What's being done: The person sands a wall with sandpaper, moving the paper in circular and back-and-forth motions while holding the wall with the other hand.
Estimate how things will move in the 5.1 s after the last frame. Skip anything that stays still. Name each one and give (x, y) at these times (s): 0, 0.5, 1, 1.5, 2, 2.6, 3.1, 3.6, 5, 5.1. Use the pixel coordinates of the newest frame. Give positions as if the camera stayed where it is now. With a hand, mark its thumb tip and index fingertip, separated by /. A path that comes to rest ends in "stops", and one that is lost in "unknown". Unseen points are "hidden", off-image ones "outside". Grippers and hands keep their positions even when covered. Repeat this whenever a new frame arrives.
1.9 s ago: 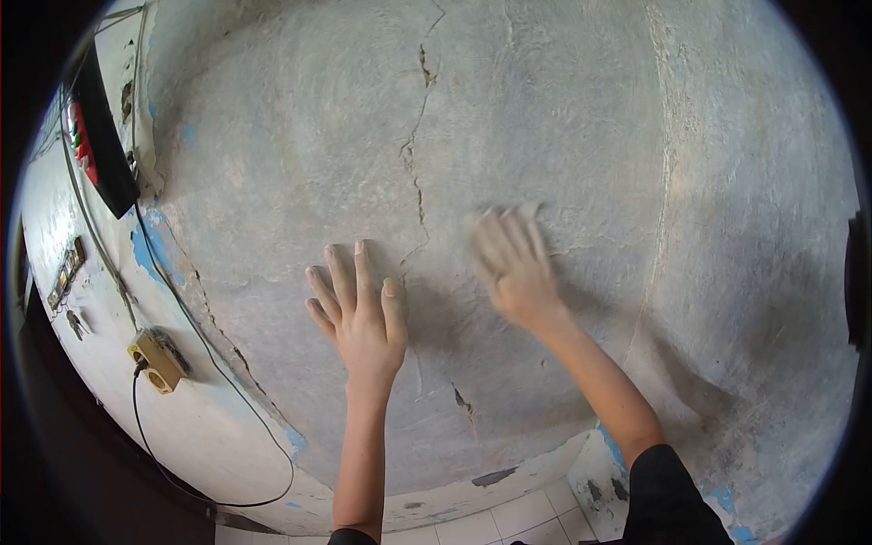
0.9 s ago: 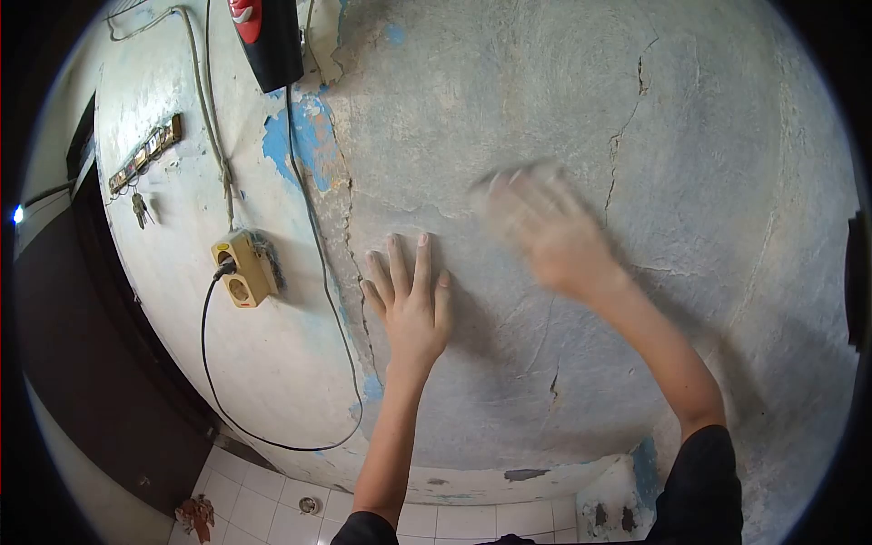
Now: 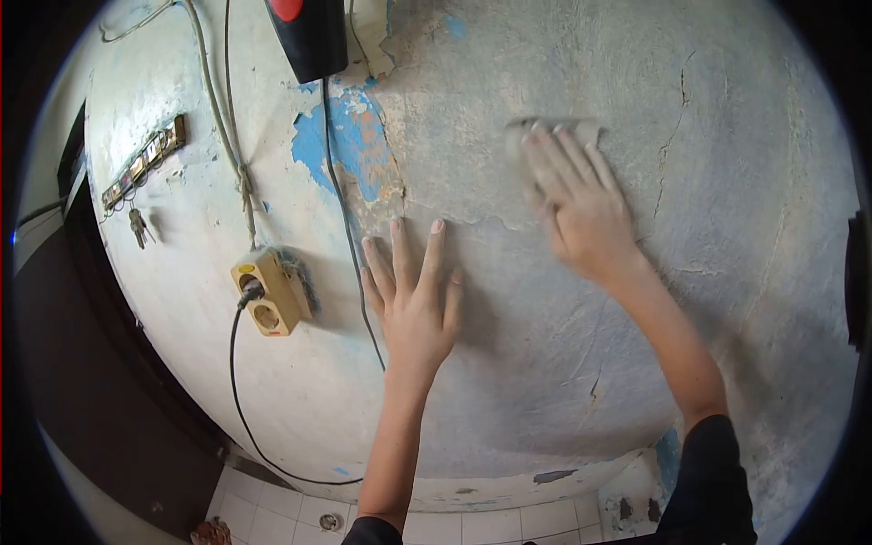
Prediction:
grey sandpaper sheet: (552, 157) (490, 146) (499, 283) (467, 361) (463, 383) (481, 409) (498, 426) (514, 430) (607, 417) (604, 422)
left hand: (455, 273)/(439, 227) (433, 280)/(406, 230) (421, 371)/(401, 335) (414, 422)/(404, 392) (420, 430)/(413, 401) (452, 436)/(447, 406) unknown
right hand: (535, 213)/(509, 163) (472, 192)/(453, 138) (472, 316)/(475, 267) (435, 381)/(448, 345) (432, 399)/(448, 370) (439, 417)/(465, 395) (466, 425)/(500, 413) (499, 433)/(519, 424) (589, 418)/(611, 413) (576, 424)/(605, 414)

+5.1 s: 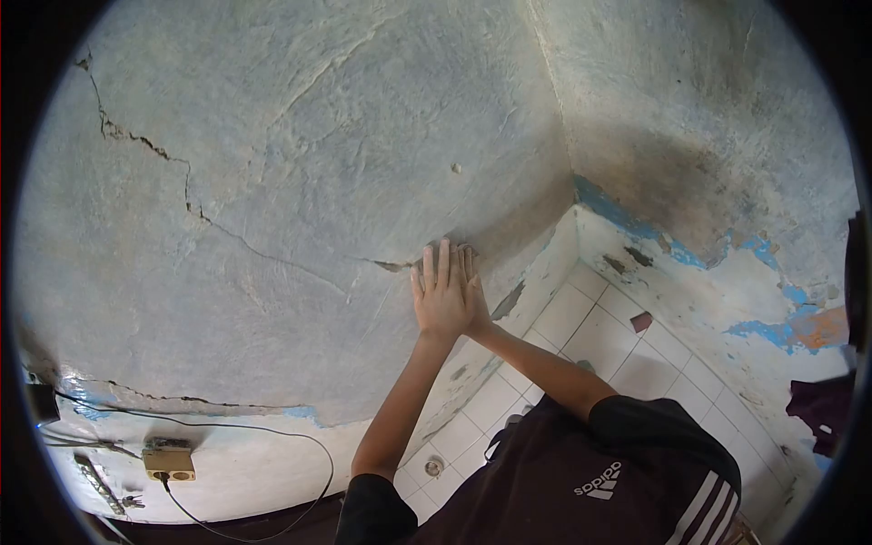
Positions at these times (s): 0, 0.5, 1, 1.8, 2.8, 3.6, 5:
grey sandpaper sheet: (465, 258) (481, 228) (499, 197) (498, 177) (502, 75) (463, 74) (309, 192)
left hand: (472, 282)/(455, 251) (483, 246)/(456, 218) (484, 245)/(456, 215) (499, 180)/(465, 152) (472, 128)/(428, 115) (450, 152)/(402, 148) (317, 294)/(287, 279)

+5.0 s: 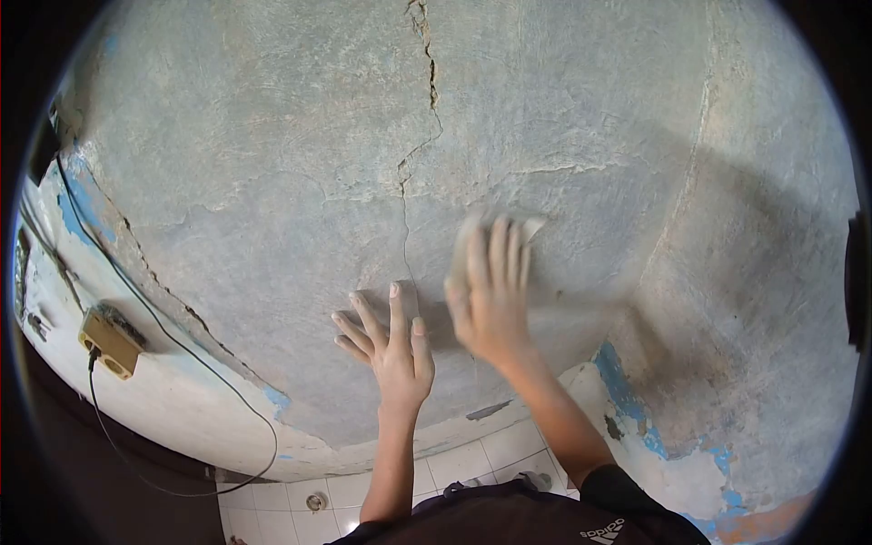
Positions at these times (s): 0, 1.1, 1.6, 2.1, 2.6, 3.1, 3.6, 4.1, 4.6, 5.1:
grey sandpaper sheet: (495, 248) (465, 305) (409, 319) (373, 388) (365, 394) (387, 402) (393, 398) (412, 398) (446, 385) (495, 359)
left hand: (416, 325)/(394, 290) (410, 352)/(385, 324) (348, 373)/(325, 342) (320, 394)/(304, 361) (332, 401)/(323, 366) (355, 404)/(354, 371) (365, 412)/(368, 379) (378, 410)/(376, 377) (416, 394)/(410, 357) (473, 348)/(448, 307)
right hand: (456, 282)/(489, 227) (431, 340)/(444, 292) (373, 350)/(390, 303) (353, 406)/(360, 379) (346, 412)/(366, 394) (358, 415)/(391, 403) (363, 415)/(395, 399) (382, 411)/(414, 397) (414, 397)/(445, 384) (466, 377)/(496, 355)

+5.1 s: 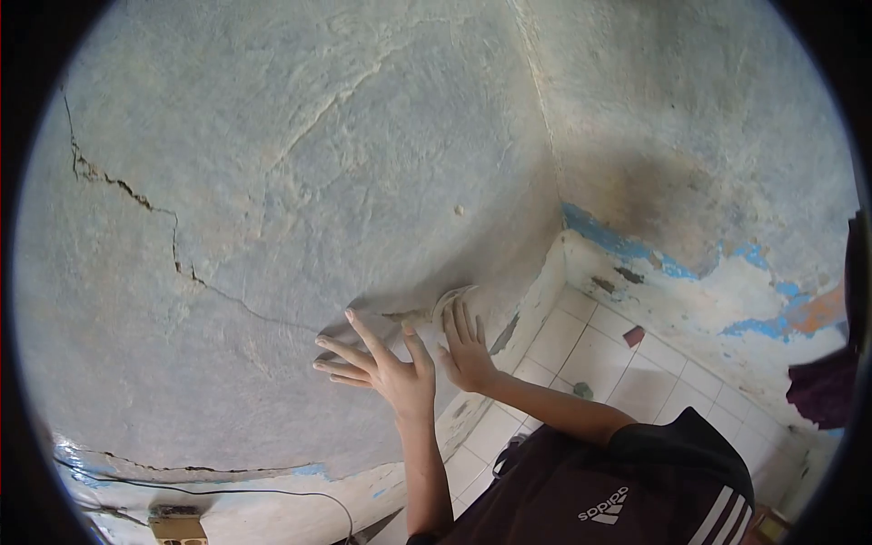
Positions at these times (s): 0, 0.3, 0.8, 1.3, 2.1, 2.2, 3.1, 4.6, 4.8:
grey sandpaper sheet: (454, 308) (464, 270) (482, 197) (497, 189) (499, 171) (495, 104) (480, 141) (394, 255) (377, 195)
left hand: (406, 328)/(350, 314) (418, 309)/(361, 294) (425, 295)/(370, 280) (429, 298)/(379, 279) (462, 202)/(403, 194) (466, 199)/(410, 190) (458, 211)/(421, 195) (355, 366)/(319, 350) (360, 370)/(324, 355)

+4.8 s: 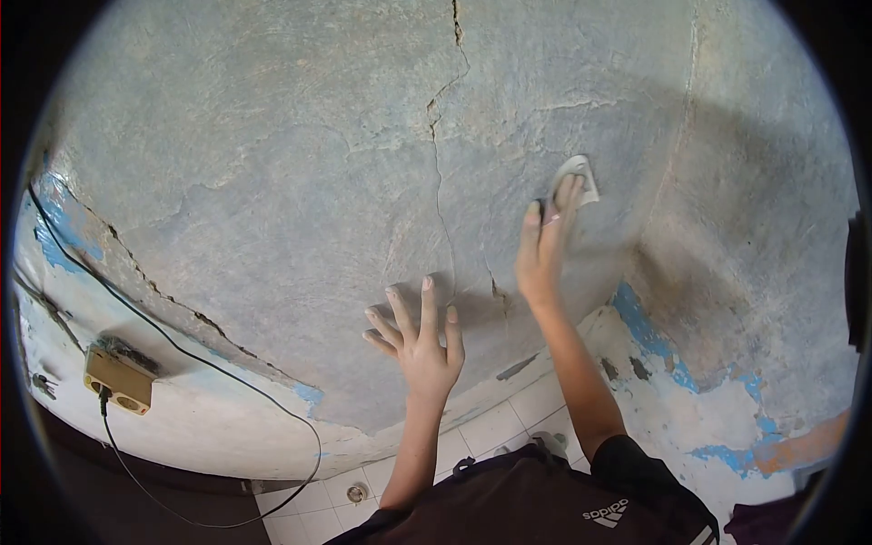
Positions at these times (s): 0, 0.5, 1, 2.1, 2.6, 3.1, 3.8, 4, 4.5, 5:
grey sandpaper sheet: (574, 184) (448, 237) (413, 253) (342, 316) (443, 354) (440, 373) (445, 370) (515, 335) (562, 287) (582, 265)
left hand: (451, 316)/(429, 285) (398, 327)/(358, 298) unknown
right hand: (529, 216)/(567, 183) (427, 283)/(434, 226) (395, 307)/(386, 247) (324, 353)/(318, 314) (414, 373)/(445, 350) (406, 376)/(440, 365) (416, 381)/(442, 364) (491, 342)/(518, 331) (537, 302)/(560, 282) (559, 282)/(580, 262)

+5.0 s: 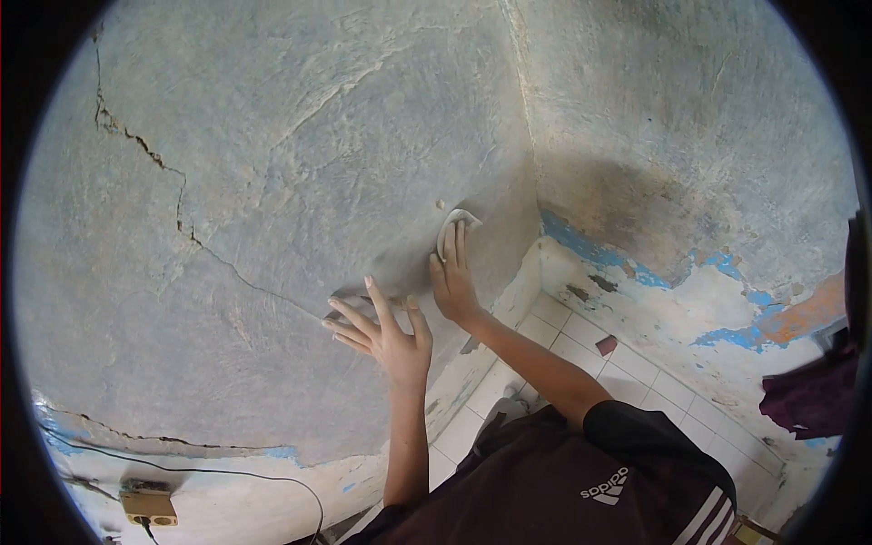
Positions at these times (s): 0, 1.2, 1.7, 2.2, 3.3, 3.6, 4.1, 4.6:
grey sandpaper sheet: (456, 232) (455, 261) (479, 179) (479, 132) (445, 73) (409, 28) (386, 51) (354, 64)
left hand: (410, 303)/(368, 279) (440, 272)/(403, 244) (455, 185)/(409, 163) (457, 187)/(413, 173) (469, 198)/(424, 185) (448, 205)/(401, 195) (423, 225)/(371, 217) (327, 309)/(274, 308)
right hand: (438, 261)/(455, 229) (438, 282)/(454, 250) (463, 216)/(470, 171) (472, 165)/(467, 123) (433, 116)/(422, 63) (399, 82)/(388, 26) (381, 117)/(360, 60) (315, 149)/(337, 68)

